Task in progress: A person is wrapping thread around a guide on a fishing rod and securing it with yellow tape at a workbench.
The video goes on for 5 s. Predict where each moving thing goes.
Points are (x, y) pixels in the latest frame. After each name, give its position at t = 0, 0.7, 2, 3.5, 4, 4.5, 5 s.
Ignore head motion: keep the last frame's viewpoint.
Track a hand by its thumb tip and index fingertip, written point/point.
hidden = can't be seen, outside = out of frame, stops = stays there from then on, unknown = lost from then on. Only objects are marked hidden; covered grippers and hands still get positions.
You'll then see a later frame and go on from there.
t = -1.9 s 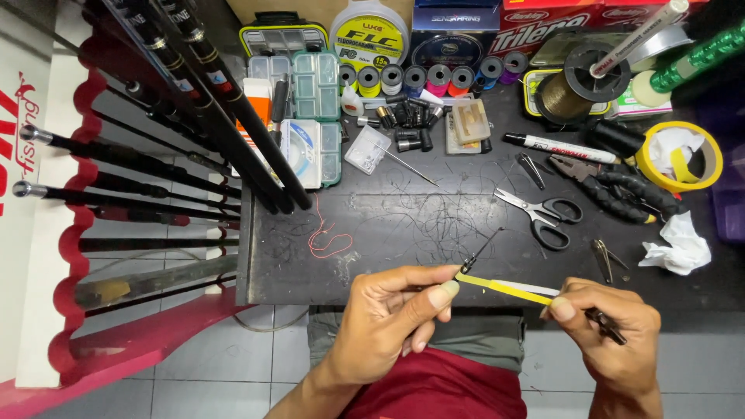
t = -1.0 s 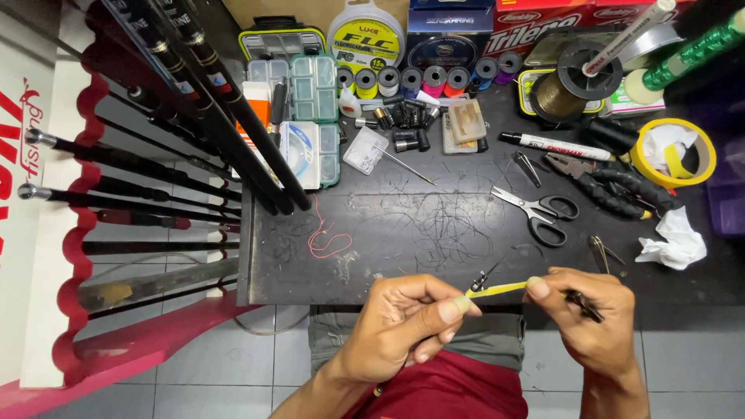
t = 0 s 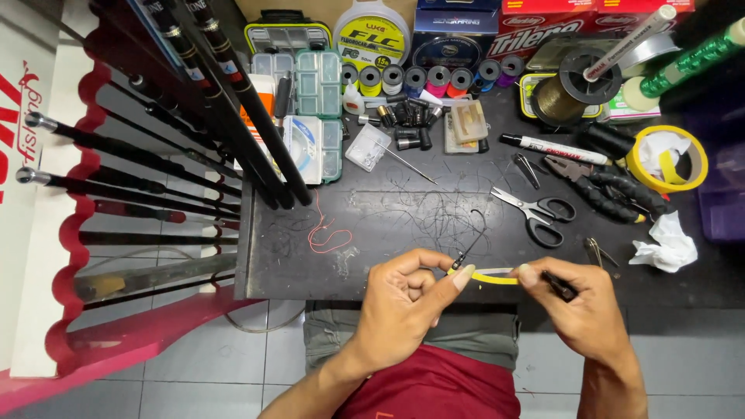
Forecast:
thin black fishing rod tip section: (453, 269) (448, 278) (446, 263) (436, 320) (451, 297) (461, 283) (462, 283)
strip of yellow tape: (492, 277) (483, 279) (472, 256) (501, 227) (500, 233) (497, 291) (485, 289)
black thread snips: (559, 286) (523, 261) (521, 285) (535, 268) (543, 281) (569, 334) (553, 319)
left hand: (466, 277)/(455, 277) (468, 283)/(457, 277) (439, 275)/(450, 268) (445, 324)/(446, 331) (476, 300)/(473, 294) (461, 295)/(465, 277) (462, 297)/(464, 270)
right hand: (521, 275)/(510, 279) (510, 288)/(525, 243) (479, 282)/(472, 286) (494, 252)/(485, 255) (507, 265)/(493, 268) (515, 308)/(505, 307) (501, 299)/(488, 302)

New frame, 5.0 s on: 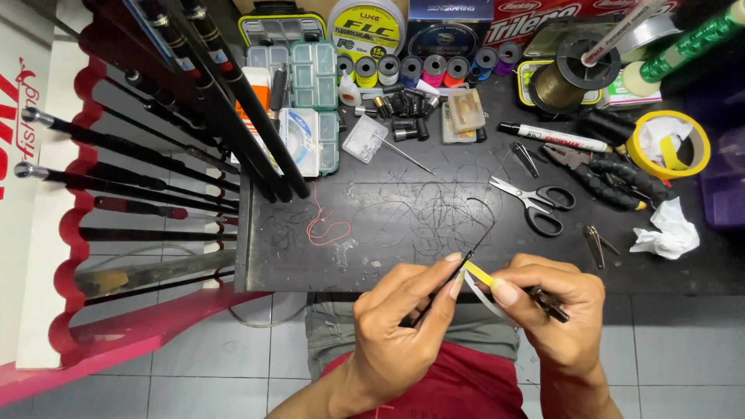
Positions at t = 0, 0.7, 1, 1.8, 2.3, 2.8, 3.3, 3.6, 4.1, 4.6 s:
thin black fishing rod tip section: (455, 269) (458, 269) (460, 265) (448, 270) (454, 279) (458, 281) (441, 265) (461, 292) (449, 267) (434, 272)
strip of yellow tape: (480, 276) (479, 273) (476, 274) (498, 280) (488, 282) (486, 283) (484, 274) (480, 278) (478, 273) (459, 266)
black thread snips: (547, 304) (545, 299) (544, 304) (589, 311) (562, 297) (558, 298) (578, 302) (539, 284) (528, 267) (576, 245)
left hand: (455, 283)/(456, 256) (455, 283)/(459, 259) (452, 280)/(460, 257) (444, 287)/(452, 265) (442, 300)/(454, 279) (448, 297)/(452, 301) (436, 281)/(441, 272) (450, 302)/(467, 307) (448, 276)/(445, 291) (450, 277)/(441, 273)
right hand: (495, 285)/(483, 289) (493, 282)/(481, 284) (490, 286)/(479, 290) (542, 295)/(566, 321) (519, 284)/(546, 312) (516, 285)/(541, 316) (528, 281)/(552, 314) (497, 271)/(514, 296) (494, 253)/(506, 295) (540, 254)/(524, 240)

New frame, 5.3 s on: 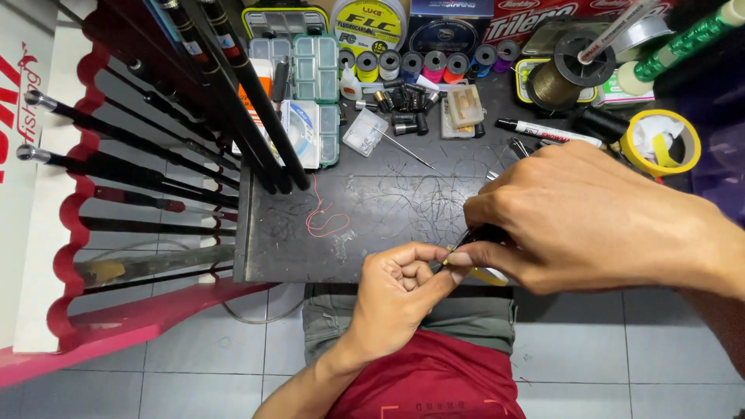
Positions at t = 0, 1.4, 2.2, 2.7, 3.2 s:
thin black fishing rod tip section: (441, 267) (430, 250) (443, 237) stops
strip of yellow tape: (489, 275) (508, 203) (558, 153) (576, 152) (582, 149)
black thread snips: (483, 235) (550, 243) (566, 192) (575, 187) (583, 183)
left hand: (459, 271)/(451, 262) (438, 257)/(437, 240) (444, 251)/(448, 246) (445, 249)/(447, 239) (441, 246)/(435, 219)
right hand: (461, 260)/(516, 242) (515, 234)/(513, 233) (574, 206)/(567, 171) (573, 190)/(581, 169) (586, 195)/(591, 173)

